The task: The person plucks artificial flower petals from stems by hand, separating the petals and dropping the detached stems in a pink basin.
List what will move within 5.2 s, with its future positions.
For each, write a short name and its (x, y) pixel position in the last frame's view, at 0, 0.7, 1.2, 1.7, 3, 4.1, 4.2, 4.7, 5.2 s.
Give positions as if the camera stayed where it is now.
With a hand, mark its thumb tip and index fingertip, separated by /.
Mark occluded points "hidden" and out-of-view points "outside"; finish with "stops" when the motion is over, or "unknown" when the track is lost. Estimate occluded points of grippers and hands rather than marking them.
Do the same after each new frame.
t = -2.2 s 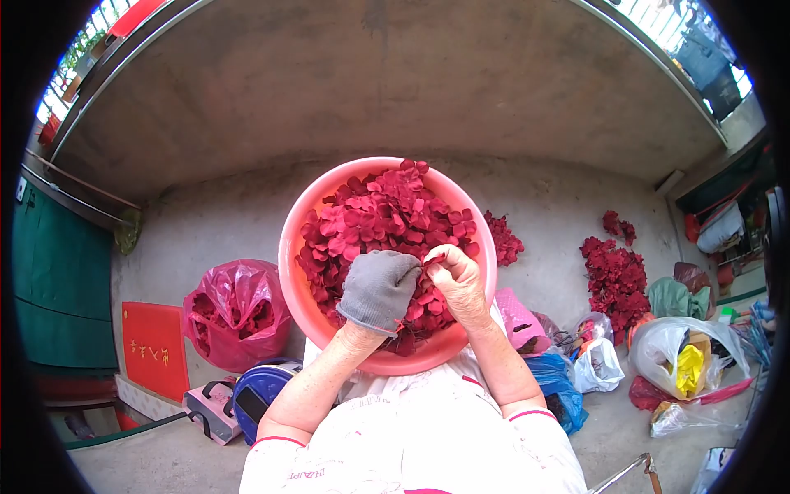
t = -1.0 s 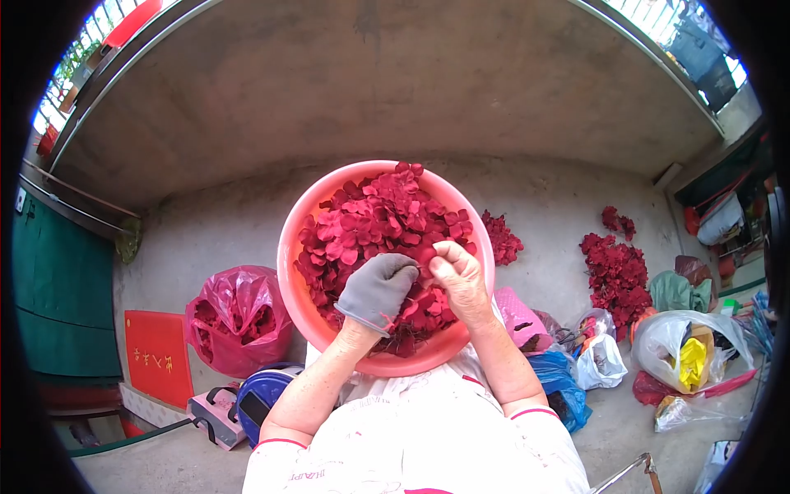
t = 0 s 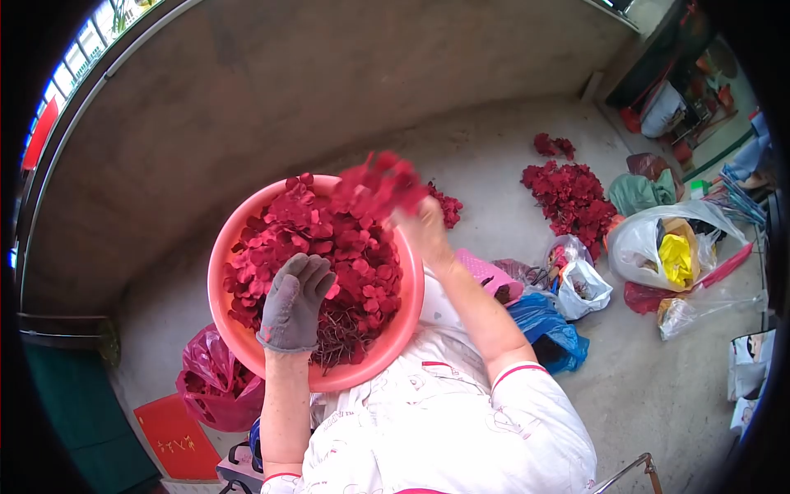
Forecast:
branched brown flower stem: hidden hidden hidden (350, 312) (335, 293) (338, 298) (337, 296) (319, 280) (284, 277)
left hand: (287, 284)/(301, 257) (263, 283)/(282, 276) (279, 294)/(297, 287) (338, 332)/(337, 328) (304, 341)/(303, 324) (331, 309)/(338, 295) (328, 303)/(333, 291) (308, 279)/(314, 268) (268, 270)/(273, 263)
right hand: (387, 207)/(384, 205) (366, 309)/(361, 306) (358, 336)/(357, 329) (362, 293)/(361, 296) (353, 297)/(349, 291) (353, 296)/(346, 292) (353, 289)/(345, 287) (354, 267)/(343, 258) (362, 263)/(358, 255)

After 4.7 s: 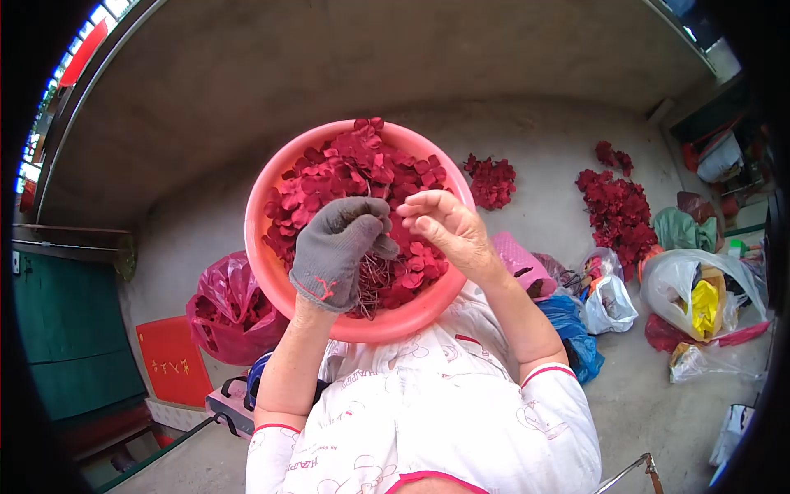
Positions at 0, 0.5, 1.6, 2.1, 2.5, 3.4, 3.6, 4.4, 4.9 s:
branched brown flower stem: (384, 222) (340, 213) (352, 207) (346, 202) (353, 208) (356, 214) (356, 214) (360, 204) (358, 206)
red fabric petal: hidden (415, 221) (374, 208) (384, 211) (393, 216) (389, 226) (387, 228) (379, 220) hidden
left hand: (372, 219)/(380, 209) (324, 202)/(330, 196) (354, 213)/(357, 210) (356, 216)/(355, 210) (359, 224)/(361, 214) (368, 233)/(372, 228) (366, 230)/(369, 224) (360, 223)/(360, 199) (355, 221)/(357, 200)
right hand: (420, 218)/(409, 207) (424, 218)/(421, 208) (373, 214)/(370, 205) (398, 212)/(391, 202) (400, 215)/(390, 216) (393, 220)/(385, 221) (393, 221)/(384, 221) (409, 198)/(407, 182) (440, 170)/(445, 164)

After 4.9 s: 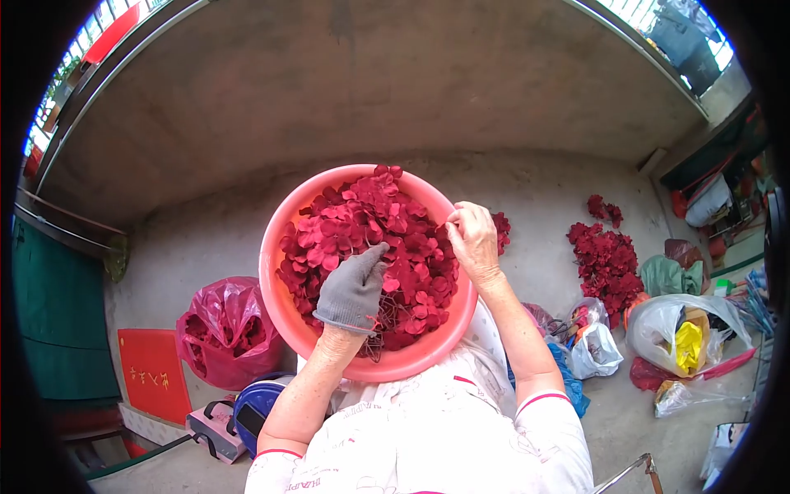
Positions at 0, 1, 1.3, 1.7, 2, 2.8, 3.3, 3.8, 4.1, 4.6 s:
red fabric petal: hidden (438, 231) (400, 252) (393, 253) (410, 250) (408, 260) (414, 269) stops
left hand: (376, 266)/(380, 246) (382, 266)/(381, 252) (381, 267)/(379, 253) (379, 267)/(377, 252) (380, 267)/(379, 252) (382, 270)/(385, 258) (390, 275)/(395, 269) stops
right hand: (452, 224)/(457, 219) (442, 230)/(437, 221) (411, 247)/(405, 242) (399, 259)/(398, 252) (419, 246)/(416, 240) (415, 260)/(405, 256) (423, 265)/(408, 264) (420, 265)/(406, 265) stops

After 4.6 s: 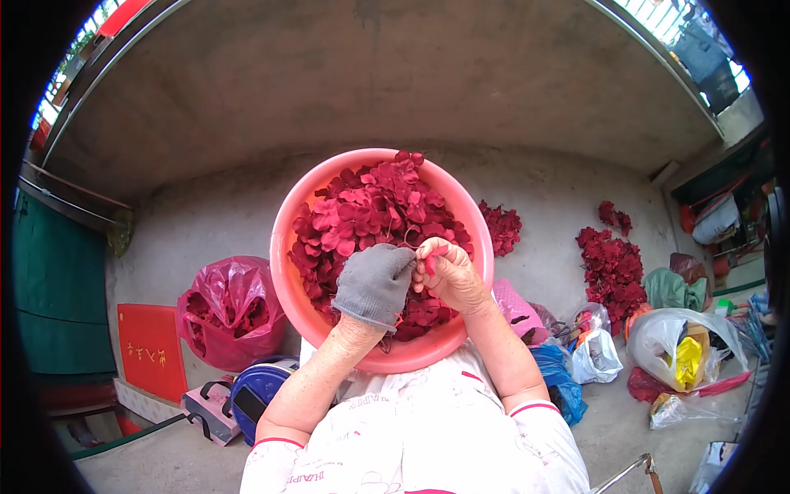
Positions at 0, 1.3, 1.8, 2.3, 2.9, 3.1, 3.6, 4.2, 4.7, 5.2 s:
branched brown flower stem: (407, 243) (409, 244) (385, 236) (389, 235) (388, 233) (390, 233) (391, 232) (398, 239) stops
red fabric petal: (432, 261) (427, 247) (395, 233) hidden hidden hidden hidden hidden hidden hidden
red fabric petal: hidden hidden hidden (440, 235) (455, 242) (455, 247) (462, 238) (440, 248) (421, 255) (421, 259)
left hand: (407, 266)/(414, 259) (403, 258)/(402, 244) (378, 244)/(372, 230) (380, 246)/(377, 231) (383, 245)/(380, 231) (385, 245)/(382, 234) (388, 247)/(386, 236) (395, 252)/(396, 240) (394, 253)/(397, 243) (397, 258)/(401, 250)
right hand: (438, 255)/(425, 255) (439, 244)/(423, 237) (403, 274)/(402, 248) (454, 224)/(430, 219) (459, 243)/(445, 232) (463, 242)/(449, 230) (472, 240)/(457, 226) (438, 248)/(429, 231) (428, 250)/(417, 244) (430, 252)/(417, 248)

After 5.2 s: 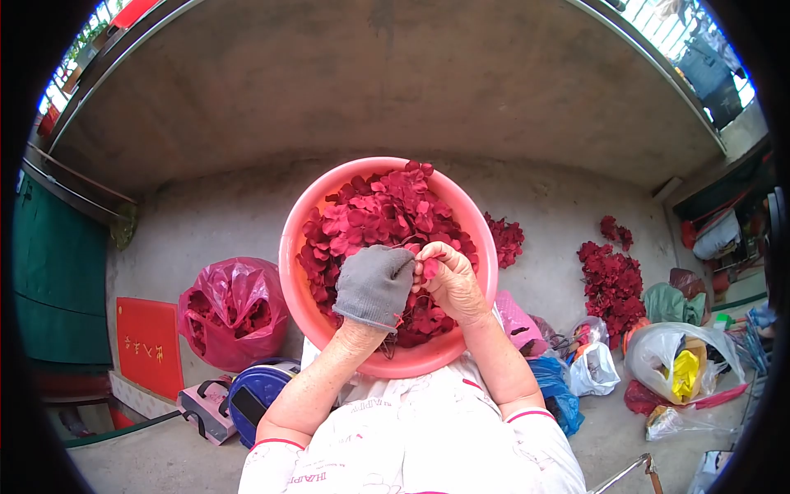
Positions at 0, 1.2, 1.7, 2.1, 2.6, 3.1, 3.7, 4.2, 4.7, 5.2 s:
branched brown flower stem: (409, 249) (420, 272) (423, 267) (445, 272) (430, 283) (426, 284) (423, 278) (420, 273) (418, 268) (414, 268)
red fabric petal: hidden hidden hidden hidden hidden hidden hidden (452, 240) (436, 242) (434, 251)
left hand: (406, 264)/(411, 258) (424, 275)/(428, 264) (410, 259)/(421, 243) (430, 296)/(448, 285) (421, 281)/(427, 267) (423, 281)/(424, 273) (416, 271)/(420, 260) (413, 268)/(413, 261) (413, 268)/(414, 261) (406, 263)/(407, 257)
right hand: (438, 260)/(426, 256) (432, 255)/(421, 246) (434, 267)/(425, 252) (440, 268)/(439, 248) (420, 293)/(408, 273) (409, 291)/(398, 282) (428, 225)/(426, 215) (463, 231)/(451, 225) (447, 245)/(437, 220) (442, 251)/(437, 232)

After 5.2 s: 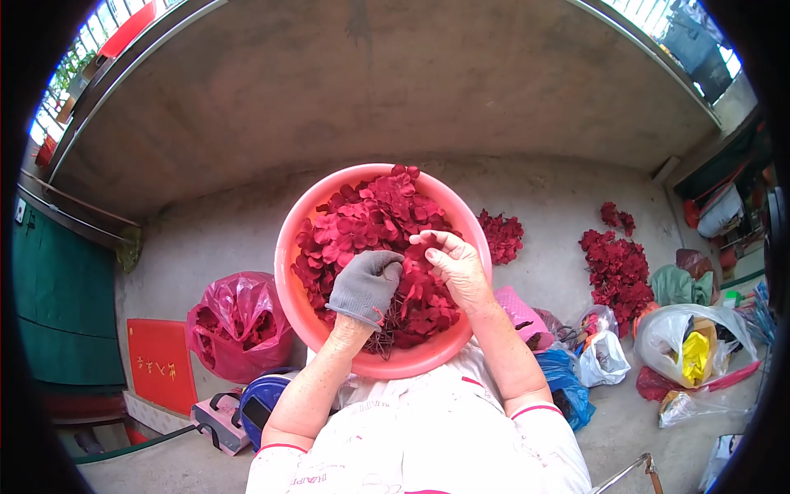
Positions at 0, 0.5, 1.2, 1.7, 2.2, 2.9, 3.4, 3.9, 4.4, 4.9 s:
red fabric petal: (421, 252) (413, 262) (418, 267) (419, 270) (417, 271) (415, 267) hidden hidden hidden hidden
red fabric petal: hidden hidden hidden hidden hidden hidden (441, 217) (425, 221) (407, 248) (413, 262)
right hand: (429, 251)/(423, 233) (420, 256)/(410, 249) (425, 263)/(413, 260) (428, 265)/(414, 262) (425, 266)/(412, 262) (418, 264)/(409, 261) (448, 211)/(444, 201) (430, 222)/(429, 206) (406, 256)/(399, 244) (423, 256)/(413, 252)

